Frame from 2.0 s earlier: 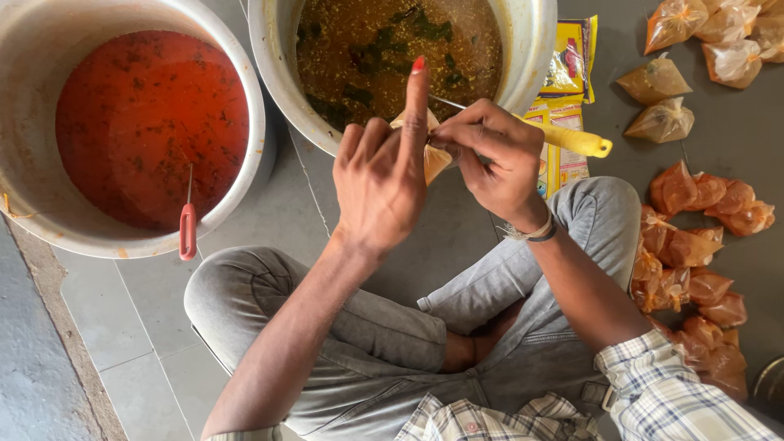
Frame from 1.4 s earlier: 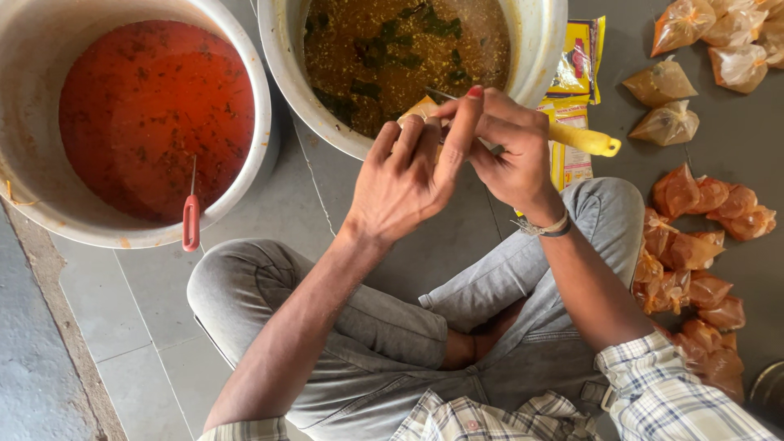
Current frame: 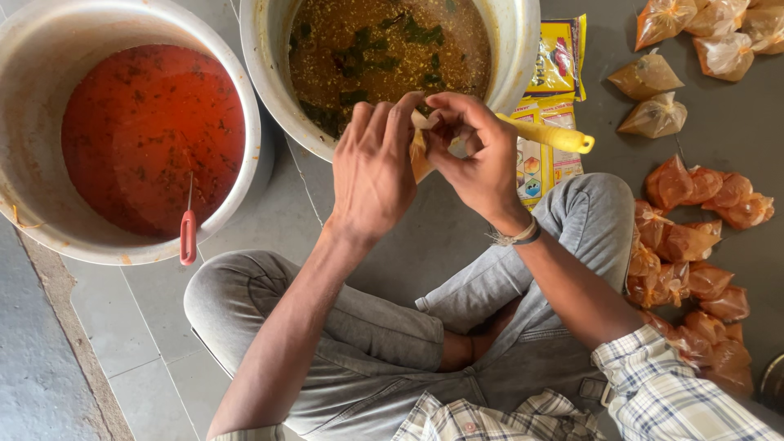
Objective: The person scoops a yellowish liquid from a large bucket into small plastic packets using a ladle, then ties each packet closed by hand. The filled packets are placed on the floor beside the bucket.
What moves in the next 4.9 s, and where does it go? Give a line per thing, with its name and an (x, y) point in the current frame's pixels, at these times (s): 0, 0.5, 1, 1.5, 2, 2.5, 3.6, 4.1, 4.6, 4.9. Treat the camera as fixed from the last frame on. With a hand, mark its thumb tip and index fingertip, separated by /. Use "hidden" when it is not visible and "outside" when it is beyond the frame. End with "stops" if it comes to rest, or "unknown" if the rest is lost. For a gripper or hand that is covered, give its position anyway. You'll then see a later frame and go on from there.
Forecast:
knotted plastic packet of yellow liquid: (420, 147) (418, 151) (417, 141) (422, 135) (422, 154) (440, 162) (433, 164) (433, 154) (433, 157) (433, 177)
left hand: (402, 136)/(412, 96) (402, 130)/(409, 121) (393, 143)/(400, 119) (410, 159)/(406, 134) (415, 146)/(425, 127) (419, 166)/(418, 135) (420, 153)/(415, 119) (424, 151)/(423, 126) (436, 172)/(448, 153) (435, 169)/(435, 151)
right hand: (429, 137)/(432, 98) (429, 139)/(427, 132) (423, 149)/(421, 145) (436, 139)/(421, 135) (437, 136)/(435, 130) (441, 139)/(442, 132) (448, 131)/(435, 120) (445, 150)/(438, 144) (463, 170)/(448, 155) (459, 148)/(441, 146)

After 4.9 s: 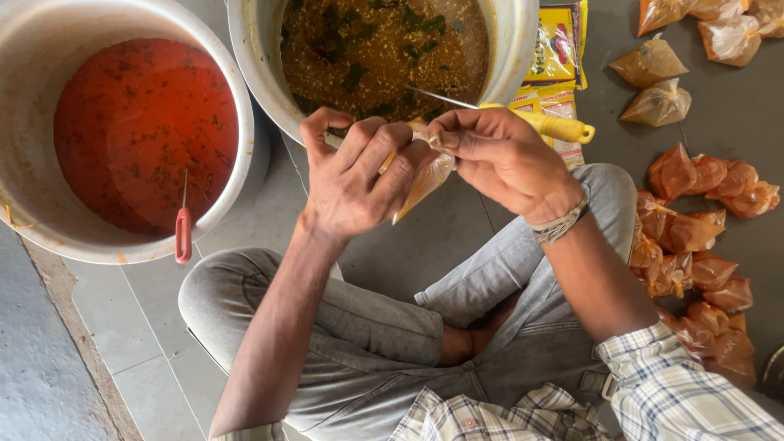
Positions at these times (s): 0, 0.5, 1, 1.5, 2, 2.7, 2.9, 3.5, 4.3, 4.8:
knotted plastic packet of yellow liquid: (425, 169) (414, 129) (406, 135) (409, 133) (406, 142) (420, 223) (556, 187) (637, 99) (643, 95) (649, 91)
clear plastic packet: hidden hidden hidden hidden hidden hidden hidden hidden (585, 66) (497, 140)
left hand: (426, 161)/(425, 142) (433, 149)/(419, 134) (418, 129)/(411, 126) (403, 134)/(396, 145) (385, 154)/(380, 145) (409, 201)/(418, 196) (365, 149)/(370, 146) (363, 147)/(354, 137) (343, 132)/(332, 127) (423, 228)/(396, 145)
right hand: (450, 138)/(432, 137) (447, 132)/(431, 124) (441, 130)/(426, 127) (427, 142)/(414, 135) (439, 146)/(421, 127) (408, 239)/(397, 142) (586, 218)/(616, 139) (636, 82)/(680, 52) (619, 53)/(625, 42) (593, 108)/(604, 40)

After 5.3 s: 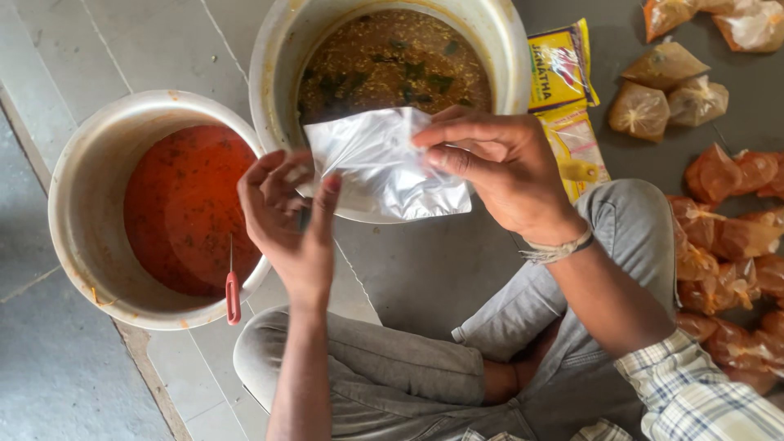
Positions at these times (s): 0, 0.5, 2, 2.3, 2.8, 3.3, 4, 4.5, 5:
clear plastic packet: (390, 162) (403, 190) (385, 184) (389, 149) (405, 164) (417, 183) (424, 210) (319, 158) (294, 149)
yellow-handled steel ladle: (480, 149) (480, 149) (480, 149) (480, 149) (480, 149) (480, 149) (480, 149) (482, 142) (494, 79)
left hand: (329, 185)/(281, 165) (387, 209)/(385, 207) (384, 207)/(347, 177) (350, 191)/(337, 166) (369, 197)/(374, 181) (394, 228)/(399, 183) (400, 228)/(405, 184) (301, 177)/(298, 142) (285, 198)/(276, 141)
right hand: (433, 160)/(422, 136) (423, 186)/(433, 127) (397, 195)/(406, 124) (433, 130)/(434, 96) (439, 147)/(429, 122) (441, 171)/(432, 152) (425, 189)/(416, 157) (506, 158)/(518, 146) (521, 90)/(542, 79)

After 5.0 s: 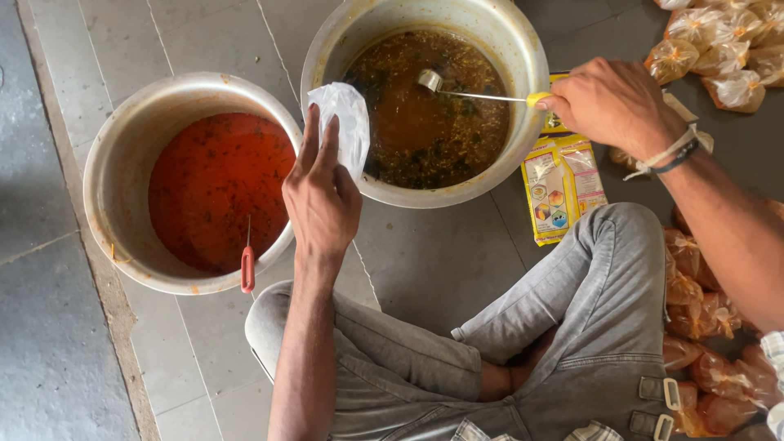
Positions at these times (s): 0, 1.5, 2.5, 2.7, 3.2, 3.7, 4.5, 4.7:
clear plastic packet: (343, 126) (344, 89) (387, 98) (386, 96) (387, 96) (387, 107) (364, 113) (363, 110)
yellow-handled steel ladle: (521, 99) (517, 170) (500, 157) (498, 161) (499, 154) (514, 143) (509, 156) (518, 166)
left hand: (326, 170)/(329, 117) (328, 116)/(325, 70) (371, 128)/(365, 81) (376, 116)/(365, 66) (376, 116)/(365, 72) (373, 115)/(358, 75) (354, 120)/(340, 80) (354, 119)/(337, 80)
right hand: (544, 110)/(563, 104) (572, 193)/(551, 195) (557, 213)/(529, 192) (547, 214)/(537, 187) (544, 207)/(540, 174) (564, 205)/(550, 174) (564, 181)/(543, 163) (575, 202)/(557, 184)

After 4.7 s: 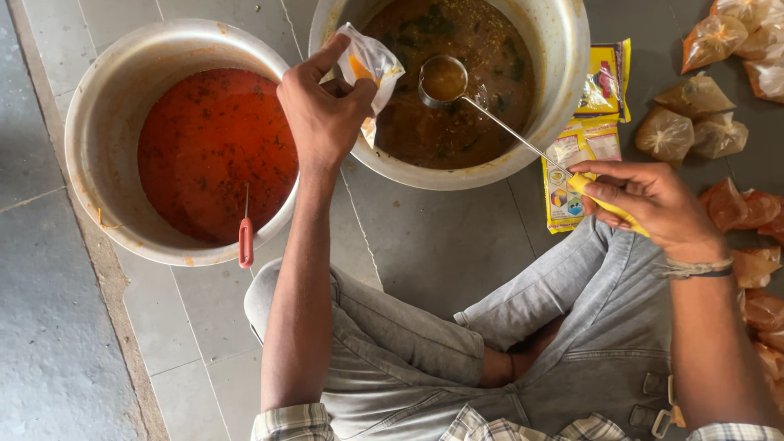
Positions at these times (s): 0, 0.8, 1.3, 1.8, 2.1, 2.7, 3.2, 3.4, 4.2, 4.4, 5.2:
clear plastic packet: (368, 76) (382, 88) (385, 85) (386, 87) (399, 105) (440, 129) (439, 131) (438, 118) (441, 121) (440, 122) (433, 138)
yellow-handled steel ladle: (535, 149) (525, 139) (519, 126) (525, 126) (526, 108) (521, 136) (481, 113) stops
left hand: (357, 85)/(340, 38) (374, 96)/(353, 44) (376, 95)/(353, 40) (369, 97)/(357, 40) (380, 117)/(381, 53) (415, 158)/(436, 84) (415, 148)/(442, 101) (395, 119)/(394, 98) (422, 105)/(405, 108) (426, 115)/(414, 100) (374, 131)/(385, 118)
right hand: (592, 193)/(574, 171) (585, 194)/(572, 156) (580, 186)/(574, 150) (590, 195)/(574, 157) (565, 154)/(560, 121) (523, 138)/(520, 119) (471, 87)/(461, 64) (479, 61)/(471, 44) (480, 71)/(473, 57) (484, 78)/(477, 63) (486, 112)/(476, 99)

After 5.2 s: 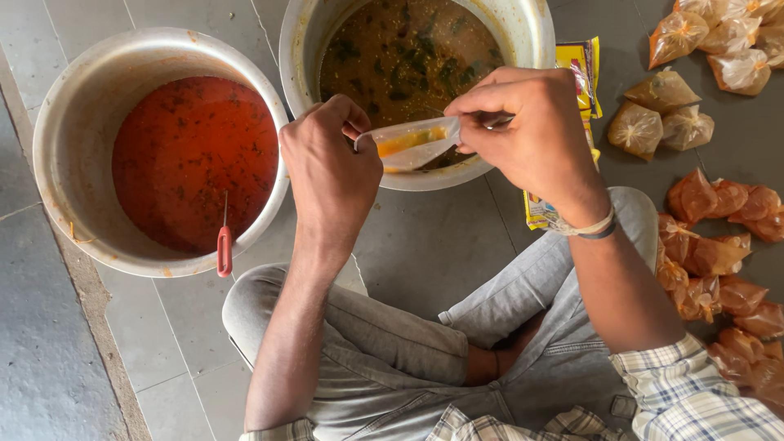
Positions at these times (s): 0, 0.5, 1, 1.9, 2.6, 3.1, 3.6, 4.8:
clear plastic packet: (410, 143) (424, 165) (421, 157) (431, 153) (433, 163) (436, 161) (431, 158) (400, 91)
left hand: (351, 138)/(362, 125) (389, 158)/(393, 129) (383, 144)/(382, 123) (429, 150)/(420, 144) (403, 155)/(414, 151) (391, 149)/(412, 134) (397, 160)/(404, 158) (361, 73)/(364, 66)
right hand: (462, 116)/(451, 103) (467, 142)/(464, 125) (456, 136)/(463, 129) (467, 155)/(447, 130) (484, 145)/(478, 142) (485, 142)/(489, 135) (473, 155)/(498, 165) (416, 84)/(430, 92)

